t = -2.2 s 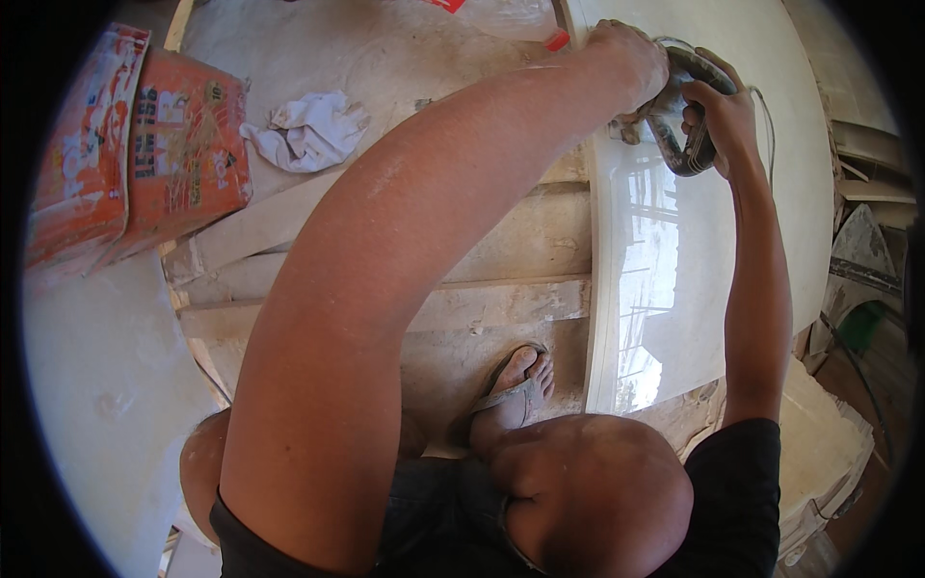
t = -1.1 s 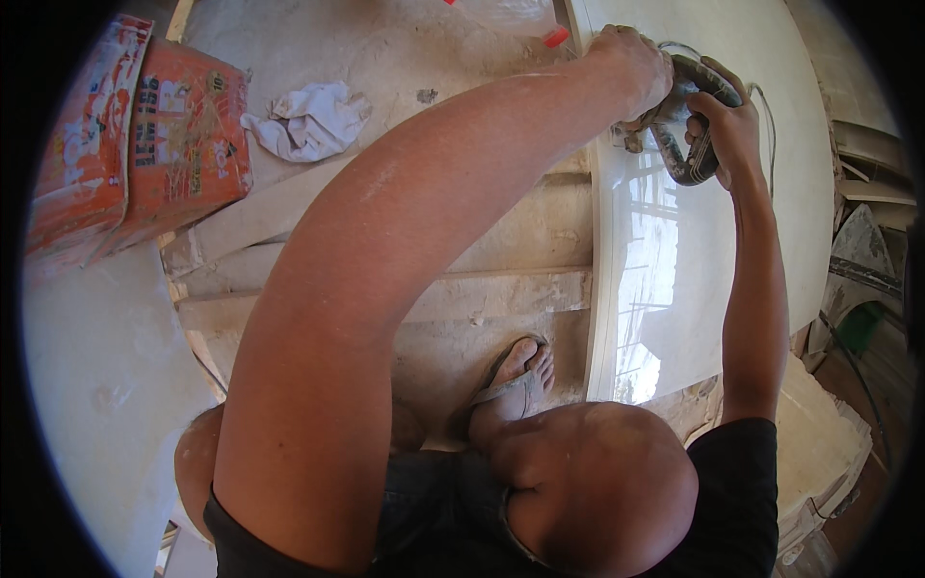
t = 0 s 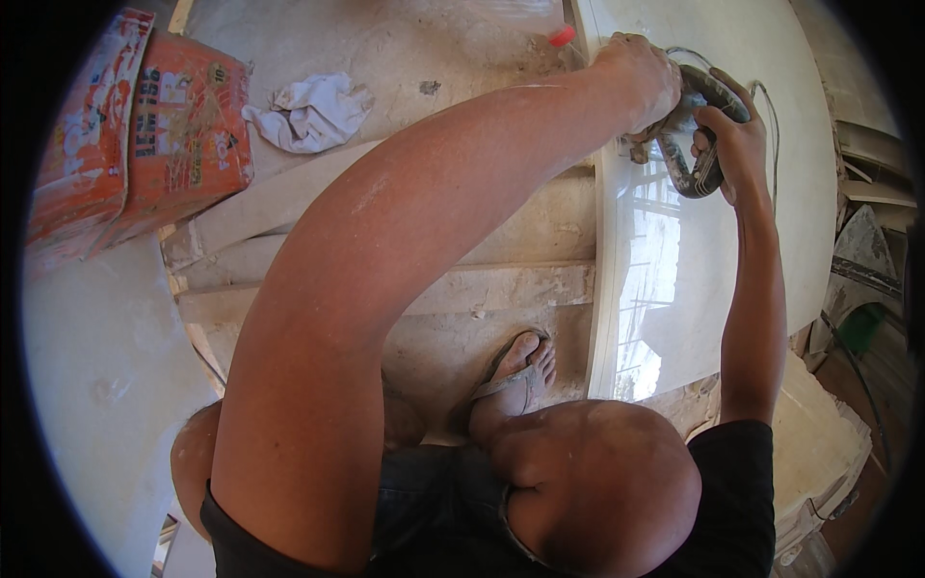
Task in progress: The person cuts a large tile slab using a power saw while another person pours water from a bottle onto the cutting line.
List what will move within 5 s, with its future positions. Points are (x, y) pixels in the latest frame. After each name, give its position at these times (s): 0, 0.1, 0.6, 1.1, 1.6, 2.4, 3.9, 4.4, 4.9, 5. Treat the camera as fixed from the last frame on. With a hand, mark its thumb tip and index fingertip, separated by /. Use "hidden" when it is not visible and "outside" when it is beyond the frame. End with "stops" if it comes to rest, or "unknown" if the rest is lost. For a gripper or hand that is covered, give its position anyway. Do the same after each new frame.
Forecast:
dark green handheld power saw: (682, 121) (682, 123) (683, 131) (684, 137) (685, 144) (686, 156) (687, 181) (687, 188) stops
left hand: (630, 130)/(658, 65) (630, 132)/(658, 67) (631, 139)/(658, 77) (631, 142)/(660, 82) (632, 146)/(662, 89) (633, 159)/(664, 100) (634, 180)/(669, 121) (635, 189)/(672, 131) stops
right hand: (700, 112)/(706, 77) (699, 111)/(706, 77) (702, 122)/(707, 84) (701, 126)/(709, 89) (702, 134)/(709, 97) (702, 146)/(712, 107) (705, 175)/(714, 135) (704, 185)/(716, 143) (704, 196)/(716, 153) (704, 197)/(717, 154)

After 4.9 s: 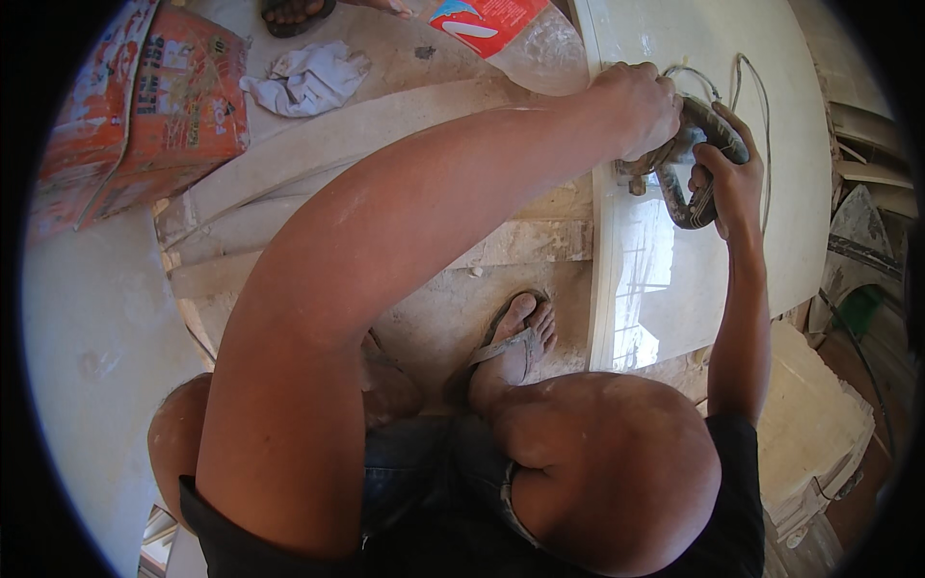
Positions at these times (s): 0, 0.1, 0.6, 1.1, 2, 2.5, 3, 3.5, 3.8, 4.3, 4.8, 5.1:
dark green handheld power saw: (682, 149) (682, 149) (682, 157) (684, 167) (681, 176) (681, 183) (682, 192) (681, 198) (681, 203) (687, 201) (686, 205) (661, 204)
left hand: (631, 140)/(661, 96) (631, 140)/(663, 96) (632, 143)/(664, 104) (634, 156)/(667, 114) (639, 159)/(667, 125) (644, 166)/(669, 136) (645, 175)/(671, 145) (642, 183)/(671, 153) (637, 188)/(668, 160) (638, 202)/(645, 180) (631, 197)/(642, 174) (632, 157)/(641, 137)
right hand: (698, 148)/(708, 111) (699, 149)/(708, 111) (700, 159)/(709, 121) (702, 172)/(711, 132) (699, 182)/(710, 140) (699, 193)/(709, 151) (701, 202)/(712, 160) (700, 210)/(711, 168) (698, 217)/(712, 174) (679, 207)/(704, 171) (676, 198)/(672, 204) (684, 184)/(681, 172)

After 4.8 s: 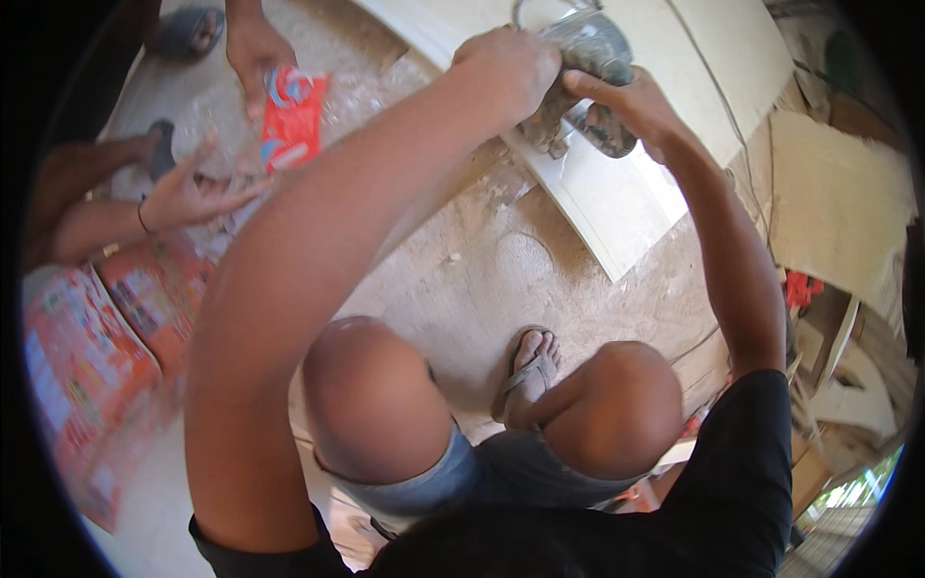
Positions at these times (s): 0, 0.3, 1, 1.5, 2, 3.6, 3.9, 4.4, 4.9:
dark green handheld power saw: (578, 81) (560, 96) (567, 110) (572, 112) (576, 114) (596, 118) (603, 125) (608, 131) (612, 138)
left hand: (524, 113)/(521, 84) (500, 79)/(497, 54) (522, 113)/(504, 71) (525, 110)/(512, 69) (533, 119)/(519, 75) unknown
right hand: (557, 86)/(570, 87) (558, 66)/(556, 54) (578, 62)/(588, 76) (589, 71)/(598, 85) (597, 77)/(602, 89) (612, 104)/(619, 117) (617, 107)/(624, 120) (624, 118)/(629, 130) (626, 124)/(633, 139)

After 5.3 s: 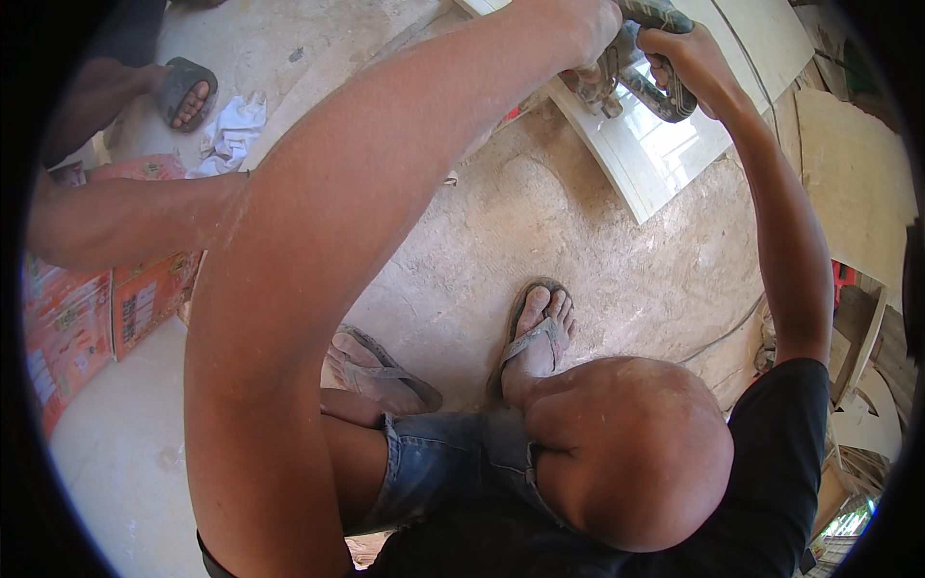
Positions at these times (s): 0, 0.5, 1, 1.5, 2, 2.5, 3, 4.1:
dark green handheld power saw: (630, 55) (633, 61) (638, 68) (642, 74) (646, 80) (650, 85) (656, 89) (663, 100)
left hand: (575, 64)/(572, 34) (582, 66)/(581, 39) (586, 73)/(585, 47) (590, 75)/(588, 54) (603, 78)/(595, 63) (609, 92)/(602, 76) (612, 107)/(613, 86) (614, 120)/(625, 95)
right hand: (641, 45)/(646, 51) (647, 50)/(651, 57) (653, 58)/(658, 65) (658, 66)/(661, 72) (658, 72)/(663, 79) (664, 77)/(666, 88) (668, 84)/(676, 98) (676, 99)/(681, 111)

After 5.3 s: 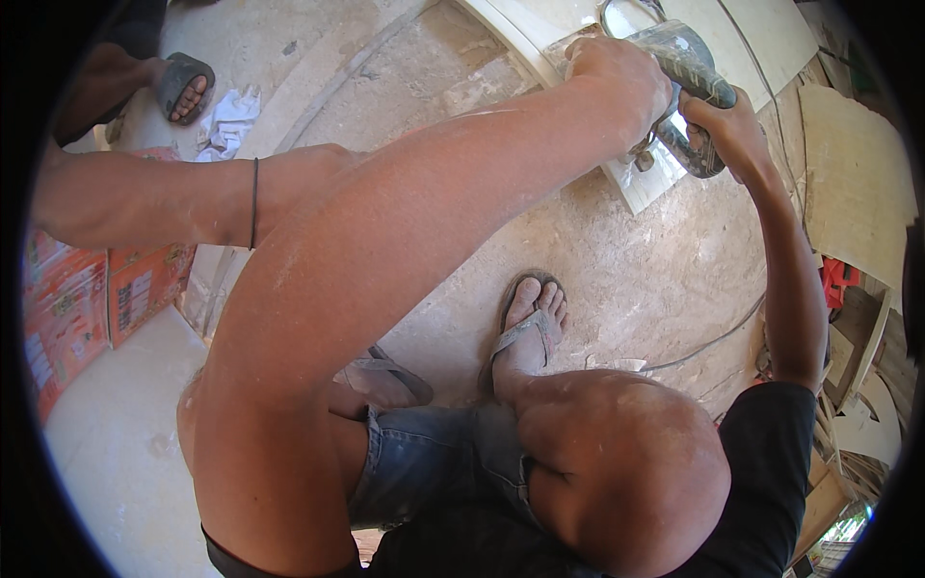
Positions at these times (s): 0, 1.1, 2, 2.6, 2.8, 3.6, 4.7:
dark green handheld power saw: (668, 97) (674, 107) (681, 116) (686, 123) (688, 125) (695, 136) (702, 145)
left hand: (620, 125)/(619, 96) (626, 137)/(625, 112) (635, 149)/(634, 120) (639, 158)/(635, 130) (640, 156)/(638, 130) (645, 172)/(644, 135) (650, 182)/(651, 141)
right hand: (683, 103)/(686, 113) (689, 116)/(691, 127) (694, 124)/(695, 134) (699, 135)/(701, 144) (700, 139)/(701, 146) (703, 147)/(704, 156) (711, 167)/(711, 169)

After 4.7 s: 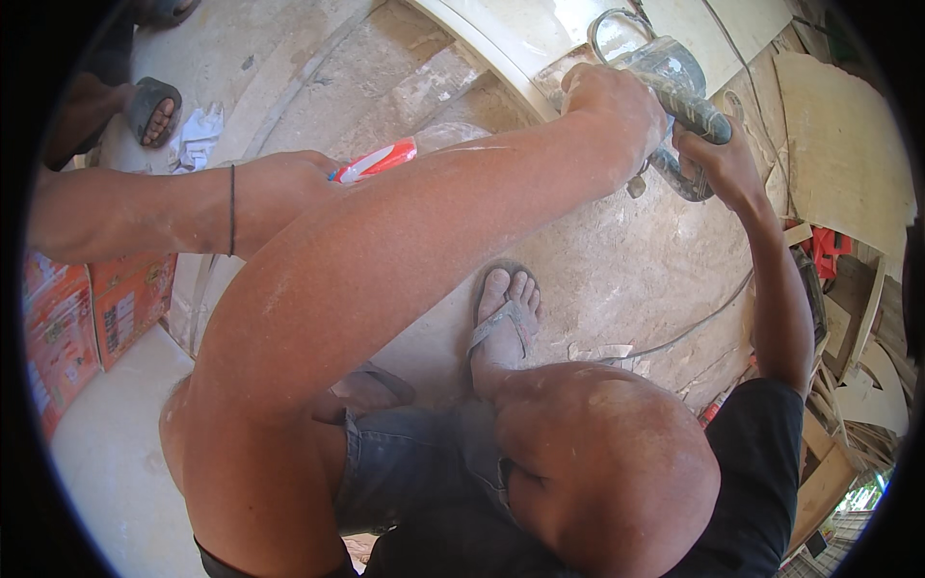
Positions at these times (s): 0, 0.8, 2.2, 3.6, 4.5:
dark green handheld power saw: (666, 116) (672, 123) (678, 133) (680, 138) (681, 141)
left hand: (613, 158)/(611, 116) (623, 170)/(618, 123) (631, 175)/(629, 129) (630, 184)/(630, 138) (630, 190)/(631, 145)
right hand: (679, 138)/(680, 140) (683, 145)/(686, 153) (689, 157)/(692, 165) (693, 164)/(694, 170) (694, 169)/(694, 173)

